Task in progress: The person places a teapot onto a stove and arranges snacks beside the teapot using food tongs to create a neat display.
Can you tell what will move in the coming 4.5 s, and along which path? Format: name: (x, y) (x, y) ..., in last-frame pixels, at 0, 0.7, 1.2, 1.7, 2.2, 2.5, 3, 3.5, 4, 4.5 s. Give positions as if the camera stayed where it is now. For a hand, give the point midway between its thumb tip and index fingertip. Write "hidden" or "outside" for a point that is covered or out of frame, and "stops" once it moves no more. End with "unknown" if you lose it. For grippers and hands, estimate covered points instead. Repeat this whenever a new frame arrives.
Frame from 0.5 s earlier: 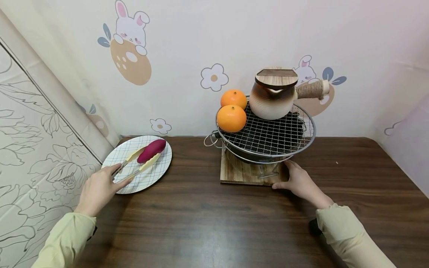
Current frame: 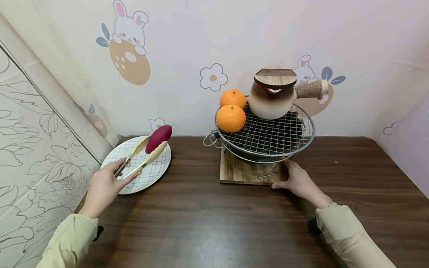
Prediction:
metal tongs with cream tips: (137, 161) (155, 152) (181, 152) (212, 152) (223, 152) (225, 151) (227, 151) (226, 149) (208, 136) (179, 134)
purple sweet potato: (159, 138) (182, 121) (215, 123) (250, 130) (261, 132) (262, 132) (264, 138) stops
left hand: (137, 166) (153, 158) (178, 160) (208, 159) (221, 156) (223, 156) (224, 156) (224, 154) (205, 144) (180, 141)

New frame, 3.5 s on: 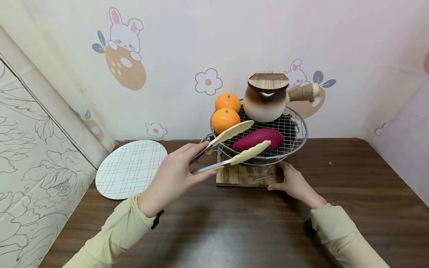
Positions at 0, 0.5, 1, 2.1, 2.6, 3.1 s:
metal tongs with cream tips: (221, 152) (203, 139) (175, 138) (175, 148) (184, 153) (186, 155)
left hand: (219, 157) (201, 147) (176, 145) (177, 152) (187, 157) (187, 158)

